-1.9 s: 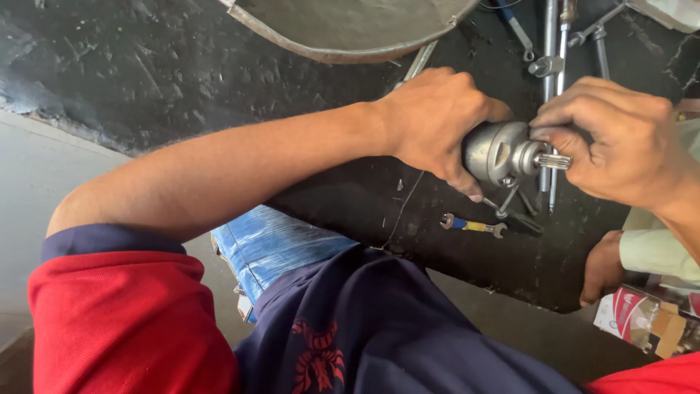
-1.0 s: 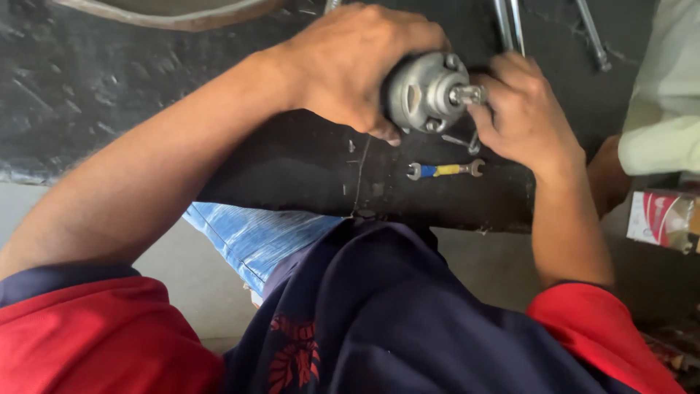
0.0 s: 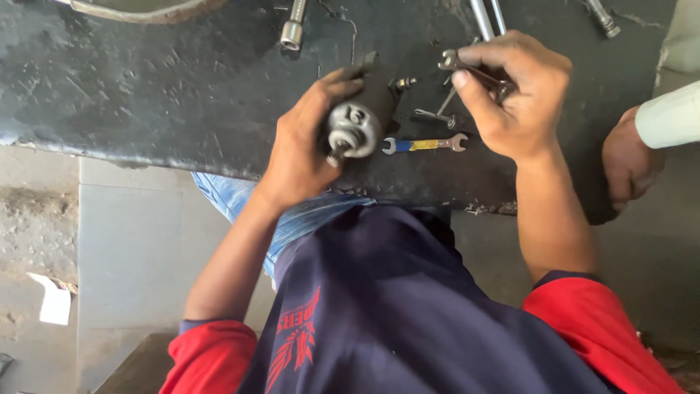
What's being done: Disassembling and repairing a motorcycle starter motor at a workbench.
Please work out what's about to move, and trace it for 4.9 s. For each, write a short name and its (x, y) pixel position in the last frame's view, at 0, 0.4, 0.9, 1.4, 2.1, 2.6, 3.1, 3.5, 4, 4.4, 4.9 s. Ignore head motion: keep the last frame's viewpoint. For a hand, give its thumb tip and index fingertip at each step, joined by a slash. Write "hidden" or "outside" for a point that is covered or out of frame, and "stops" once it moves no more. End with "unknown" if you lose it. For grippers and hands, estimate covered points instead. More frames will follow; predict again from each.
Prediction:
grey cylindrical starter motor: (361, 115) (377, 153) (377, 148) (376, 147) (386, 144) (391, 144) (390, 143) (388, 140) (389, 143) (384, 137) (380, 123)
silver open-end wrench: (481, 74) (439, 187) (425, 188) (429, 175) (434, 156) (443, 139) (453, 135) (409, 150) (403, 128) (397, 143) (405, 30)
left hand: (346, 143)/(356, 83) (369, 160)/(366, 139) (373, 149)/(363, 145) (371, 137)/(356, 155) (371, 146)/(370, 129) (375, 145)/(371, 130) (372, 153)/(367, 128) (376, 150)/(364, 126) (383, 159)/(365, 128) (381, 155)/(360, 117) (382, 153)/(349, 100)
right hand: (459, 70)/(468, 62) (421, 177)/(427, 163) (409, 182)/(414, 171) (417, 174)/(400, 160) (430, 155)/(429, 157) (430, 150)/(432, 137) (417, 145)/(435, 122) (387, 153)/(400, 142) (396, 142)/(411, 127) (418, 125)/(413, 121) (388, 50)/(391, 38)

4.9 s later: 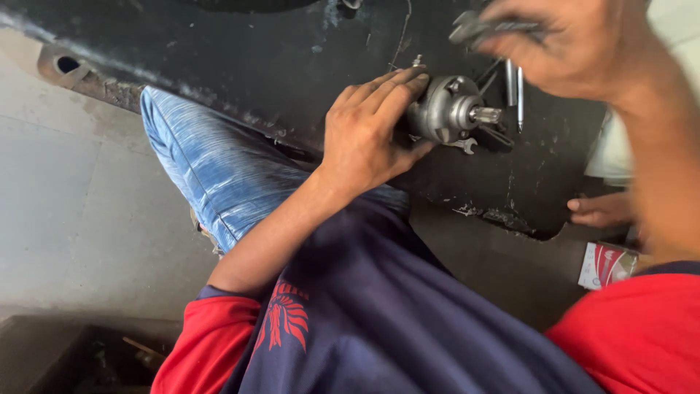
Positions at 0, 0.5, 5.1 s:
grey cylindrical starter motor: (440, 109) (449, 88) (535, 82)
silver open-end wrench: (505, 26) hidden (466, 82)
left hand: (426, 140)/(422, 77) (444, 132)/(422, 53) outside
right hand: (483, 40)/(485, 30) (463, 123)/(458, 62) (545, 104)/(544, 51)

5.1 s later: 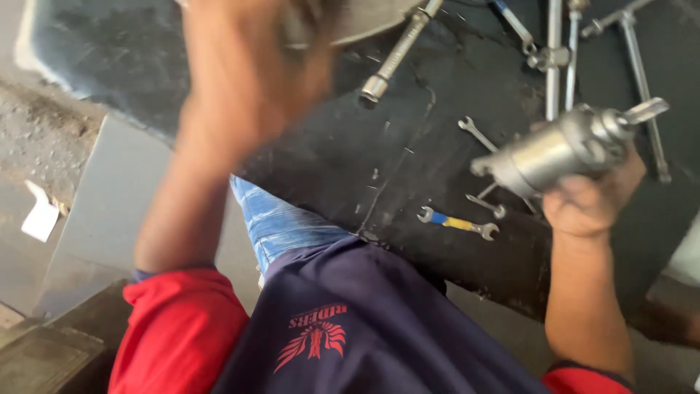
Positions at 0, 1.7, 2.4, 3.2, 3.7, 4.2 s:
grey cylindrical starter motor: (563, 151) (482, 162) (484, 169) (510, 160) (464, 167) (460, 175)
silver open-end wrench: (487, 144) hidden hidden hidden hidden (560, 168)
left hand: (322, 20)/(314, 14) (484, 135)/(489, 117) (503, 154)/(501, 143) (477, 200)/(526, 124) (424, 185)/(506, 152) (430, 200)/(502, 151)
right hand: (571, 177)/(577, 120) (460, 191)/(509, 125) (455, 207)/(519, 137) (515, 196)/(549, 139) (521, 160)/(529, 143) (582, 178)/(579, 161)

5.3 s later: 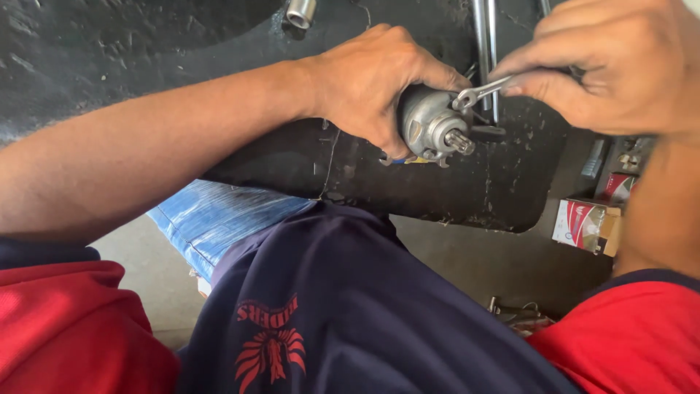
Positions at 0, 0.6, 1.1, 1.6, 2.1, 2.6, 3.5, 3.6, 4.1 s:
grey cylindrical starter motor: (431, 120) (433, 111) (436, 109) (441, 110) (445, 110) stops
silver open-end wrench: (503, 83) (486, 86) (492, 90) (520, 88) (506, 89) (513, 96) (490, 90) (505, 96) (496, 89)
left hand: (397, 152)/(471, 98) (405, 148)/(469, 88) (403, 147)/(463, 90) (413, 149)/(470, 92) (413, 148)/(465, 93) (416, 148)/(466, 93) (416, 145)/(471, 87) (416, 149)/(475, 89) (418, 148)/(478, 83)
right hand: (512, 90)/(510, 71) (527, 103)/(499, 85) (513, 94)/(508, 88) (505, 95)/(492, 78) (517, 88)/(521, 99) (515, 96)/(517, 111) (506, 101)/(496, 80) (510, 93)/(507, 76) (508, 93)/(494, 79)

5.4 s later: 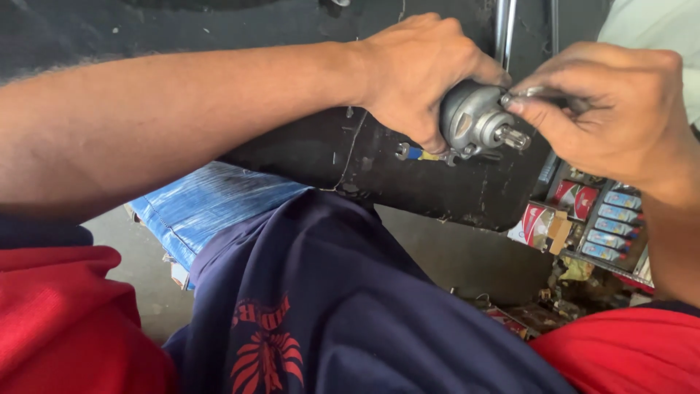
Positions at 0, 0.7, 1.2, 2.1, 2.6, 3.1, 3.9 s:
grey cylindrical starter motor: (472, 116) (474, 121) (482, 119) (475, 128) (479, 130) (481, 129) (474, 127)
silver open-end wrench: (549, 95) (541, 103) (534, 111) (523, 113) (536, 106) (545, 100) (532, 106)
left hand: (431, 149)/(498, 97) (430, 155)/(501, 95) (439, 150)/(499, 95) (436, 161)/(476, 113) (442, 161)/(475, 110) (442, 160)/(474, 112) (437, 159)/(468, 111)

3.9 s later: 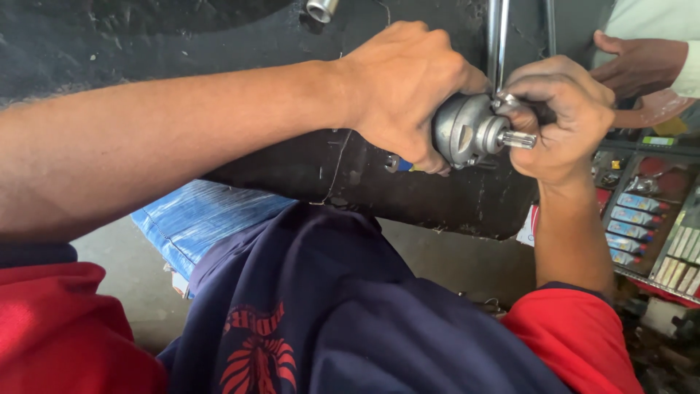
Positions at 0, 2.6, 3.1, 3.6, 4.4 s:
grey cylindrical starter motor: (465, 129) hidden (459, 135) (453, 142) (455, 123)
silver open-end wrench: (525, 105) (519, 204) (443, 211) (469, 191) (491, 172)
right hand: (505, 100)/(511, 91) (508, 197)/(518, 201) (455, 203)/(447, 199) (459, 192)/(454, 187) (496, 164)/(502, 171)

